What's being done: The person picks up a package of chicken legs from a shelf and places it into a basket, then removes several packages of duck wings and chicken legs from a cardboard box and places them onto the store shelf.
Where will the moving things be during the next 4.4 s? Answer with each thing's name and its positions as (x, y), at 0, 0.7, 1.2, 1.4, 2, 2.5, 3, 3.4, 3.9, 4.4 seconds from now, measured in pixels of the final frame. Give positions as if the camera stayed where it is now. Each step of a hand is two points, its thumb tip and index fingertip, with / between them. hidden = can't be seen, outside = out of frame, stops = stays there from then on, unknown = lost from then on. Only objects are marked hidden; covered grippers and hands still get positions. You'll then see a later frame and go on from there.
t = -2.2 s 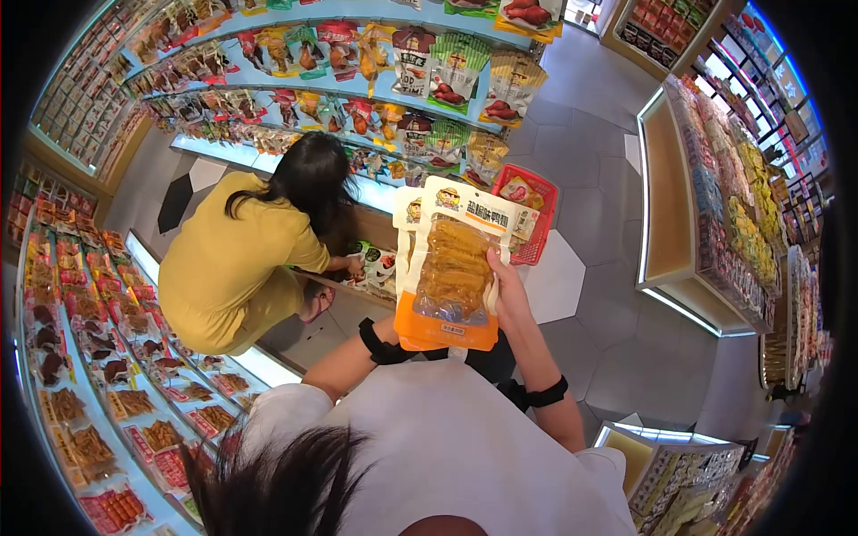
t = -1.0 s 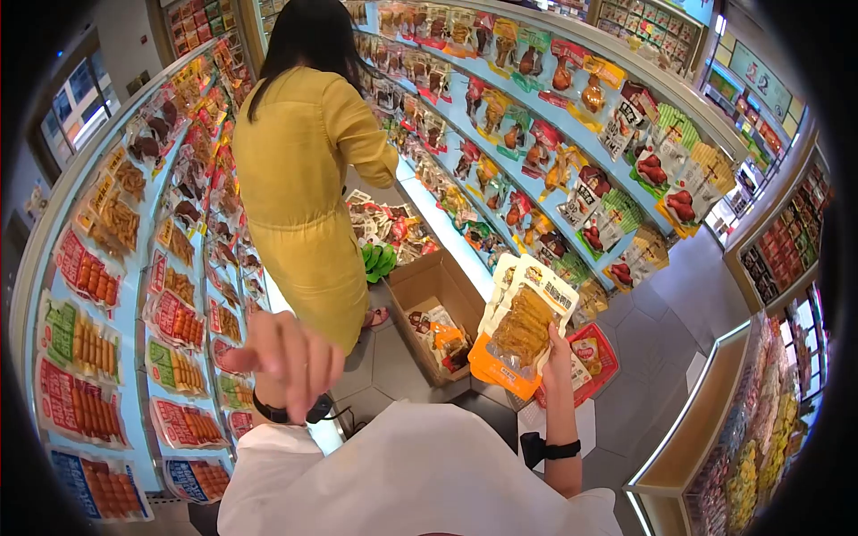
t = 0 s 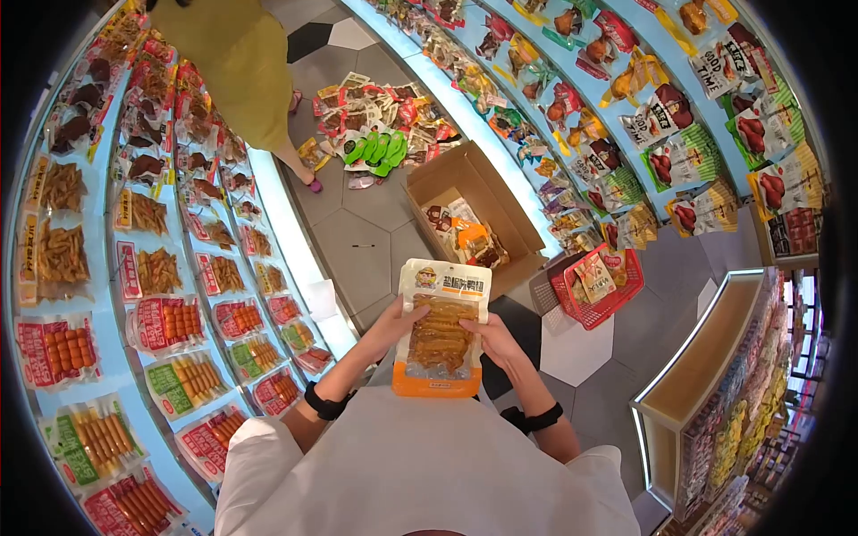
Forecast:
orange and cream duck wing package: (441, 330) (388, 208) (378, 119) (378, 94) (325, 22) (277, 59) (261, 89) (263, 94) (312, 48) (360, 33)
orange and cream duck wing package: hidden hidden hidden (357, 68) (405, 58) (464, 104) (446, 112) (416, 117) (457, 99) (515, 110)
left hand: (427, 308)/(429, 296) (371, 196)/(376, 196) (365, 104)/(370, 107) (358, 75)/(366, 84) (314, 9)/(328, 5) (260, 50)/(265, 42) (243, 83)/(244, 76) (247, 92)/(248, 79) (294, 42)/(302, 24) (339, 28)/(350, 1)
right hand: (464, 321)/(457, 313) (413, 198)/(409, 197) (408, 118)/(406, 115) (402, 89)/(407, 86) (428, 49)/(436, 50) (487, 92)/(490, 95) (469, 98)/(468, 100) (440, 99)/(441, 102) (492, 90)/(491, 90) (558, 111)/(554, 107)

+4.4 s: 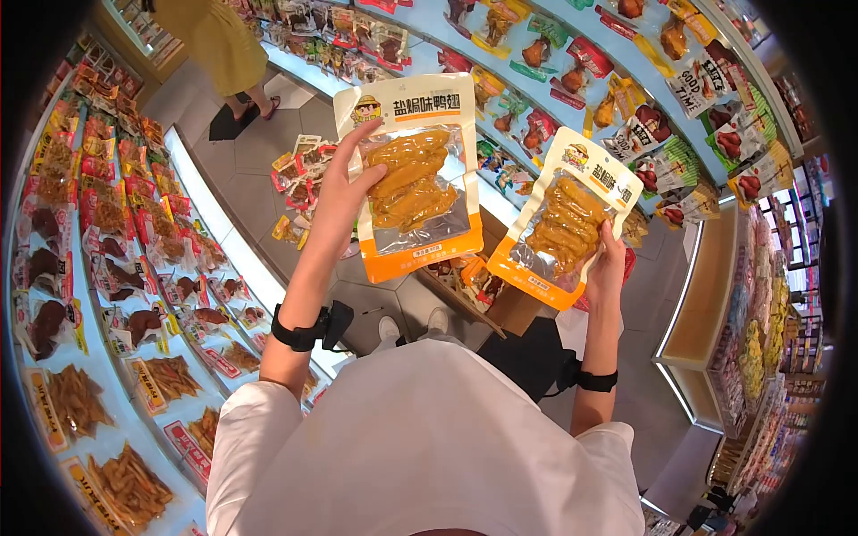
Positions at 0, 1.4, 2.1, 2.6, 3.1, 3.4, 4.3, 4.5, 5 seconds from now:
orange and cream duck wing package: (413, 177) (263, 222) (364, 297) (378, 297) (382, 294) (377, 285) (381, 240) (391, 236) (436, 294)
orange and cream duck wing package: (564, 220) (551, 221) (370, 286) hidden hidden hidden hidden hidden hidden
left hand: (384, 172)/(380, 125) (243, 218)/(228, 194) (376, 278)/(379, 267) (392, 295)/(382, 282) (395, 295)/(377, 279) (390, 288)/(374, 265) (380, 227)/(365, 206) (388, 220)/(371, 193) (424, 298)/(410, 255)
right hand: (606, 222)/(597, 211) (603, 213)/(586, 198) (421, 278)/(415, 275) (422, 289)/(419, 292) (428, 298)/(434, 293) (424, 292)/(422, 287) (452, 275)/(449, 274) (457, 278)/(457, 278) (450, 316)/(454, 301)

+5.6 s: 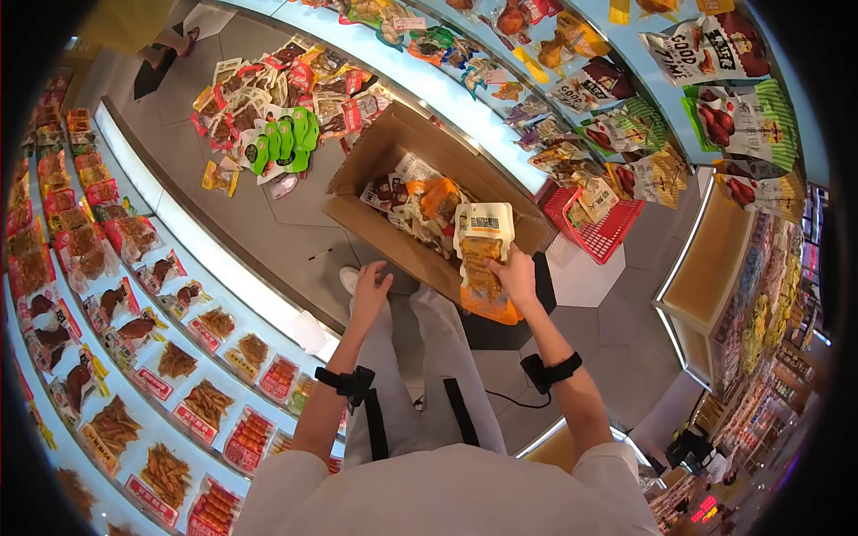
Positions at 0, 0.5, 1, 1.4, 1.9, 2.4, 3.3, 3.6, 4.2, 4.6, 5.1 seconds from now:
orange and cream duck wing package: (485, 263) (398, 183) (384, 165) stops
orange and cream duck wing package: (477, 265) (403, 195) (396, 189) (391, 184) (385, 178) (385, 178) hidden hidden hidden hidden hidden
maroon and white Good Time pouch: (389, 196) (389, 196) (389, 196) (391, 200) (395, 206) (363, 184) (265, 265) (275, 260) (283, 257) (288, 250) (294, 245)
maroon and white Good Time pouch: hidden hidden hidden hidden hidden (365, 197) (271, 281) (279, 276) (282, 272) (284, 266) (287, 264)
left hand: (390, 278)/(383, 265) (364, 250)/(363, 242) (359, 259)/(362, 251) (355, 262)/(360, 251) (356, 254)/(361, 242) (363, 196)/(363, 175) (254, 277)/(252, 268) (259, 268)/(260, 262) (264, 264)/(268, 259) (265, 261)/(270, 254) (269, 258)/(275, 253)
right hand: (484, 261)/(500, 252) (408, 182)/(418, 182) (385, 189)/(386, 175) (392, 195)/(391, 188) (405, 204)/(402, 201) (386, 168)/(386, 160) (387, 218)/(396, 194) (395, 219)/(398, 201) (398, 209)/(402, 200) (405, 232)/(405, 216) (391, 212)/(395, 206)

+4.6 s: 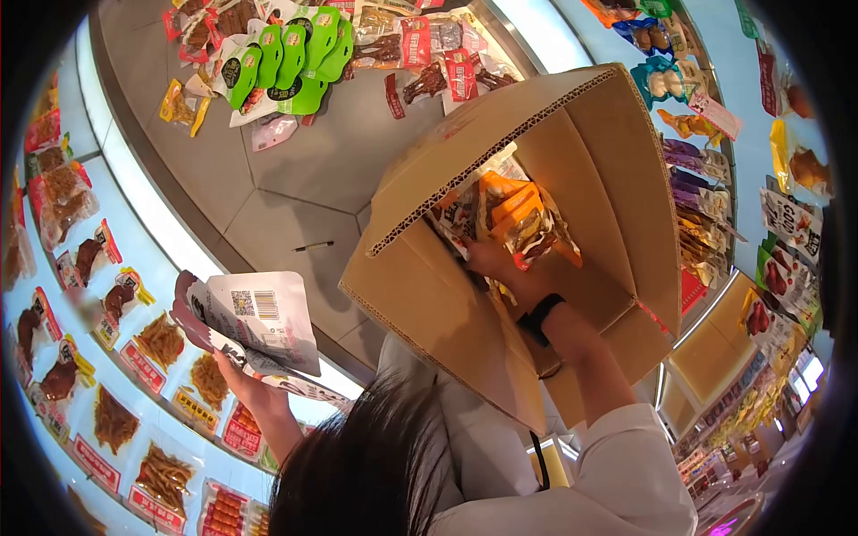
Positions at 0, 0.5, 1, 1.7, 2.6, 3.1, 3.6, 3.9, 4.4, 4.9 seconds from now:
maroon and white Good Time pouch: (255, 355) (262, 371) hidden hidden hidden hidden hidden hidden hidden hidden
right hand: (465, 265)/(467, 234) (458, 237)/(463, 222) unknown

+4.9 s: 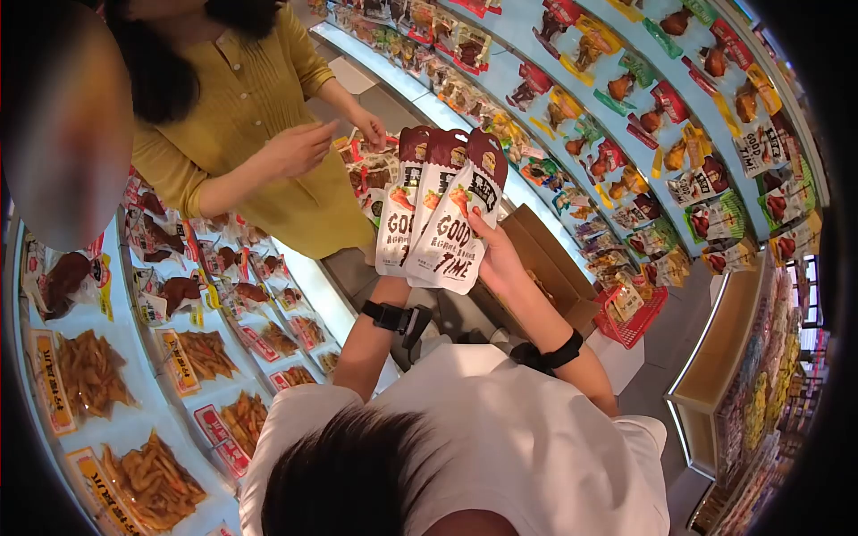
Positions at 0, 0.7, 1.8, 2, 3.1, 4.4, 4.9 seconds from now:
maroon and white Good Time pouch: (399, 204) (506, 288) (693, 340) (690, 342) (692, 335) (670, 332) (666, 333)
maroon and white Good Time pouch: (432, 204) hidden (693, 348) (693, 348) (693, 338) (672, 334) (668, 335)
maroon and white Good Time pouch: (460, 214) (539, 292) (692, 358) (695, 357) (694, 340) (673, 338) (670, 338)
left hand: (414, 191)/(425, 197) (487, 267)/(491, 265) (693, 348)/(690, 322) (694, 359)/(696, 330) (697, 349)/(690, 333) (670, 327)/(662, 326) (658, 321)/(658, 326)
right hand: (475, 218)/(468, 207) (547, 288)/(537, 270) (692, 367)/(689, 354) (691, 368)/(690, 354) (698, 350)/(702, 340) (682, 339)/(678, 325) (677, 345)/(675, 328)

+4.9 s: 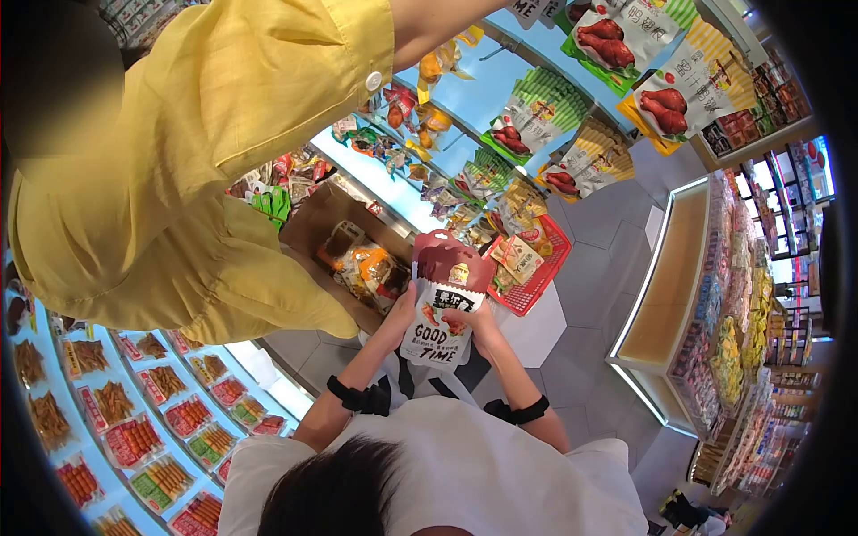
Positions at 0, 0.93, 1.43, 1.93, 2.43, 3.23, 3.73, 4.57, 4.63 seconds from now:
maroon and white Good Time pouch: (436, 297) (365, 262) (394, 265) (356, 240) (357, 257) (384, 237) (406, 202) (421, 209) (424, 201)
maroon and white Good Time pouch: (441, 300) (400, 275) (401, 281) (386, 245) (427, 173) (435, 161) (442, 156) (452, 146) (452, 146)
maroon and white Good Time pouch: (446, 306) (411, 280) (407, 289) (397, 250) (428, 176) (436, 163) (443, 157) (453, 147) (453, 147)
left hand: (413, 283)/(435, 289) (367, 270)/(379, 264) (399, 267)/(415, 265) (355, 249)/(363, 250) (356, 264)/(359, 264) (386, 244)/(388, 243) (406, 210)/(406, 210) stops
right hand: (446, 315)/(451, 289) (415, 288)/(423, 257) (408, 292)/(428, 263) (401, 266)/(417, 241) (422, 190)/(439, 178) (429, 174)/(444, 166) (437, 167)/(448, 161) (420, 213)/(423, 206) (421, 206)/(426, 200)

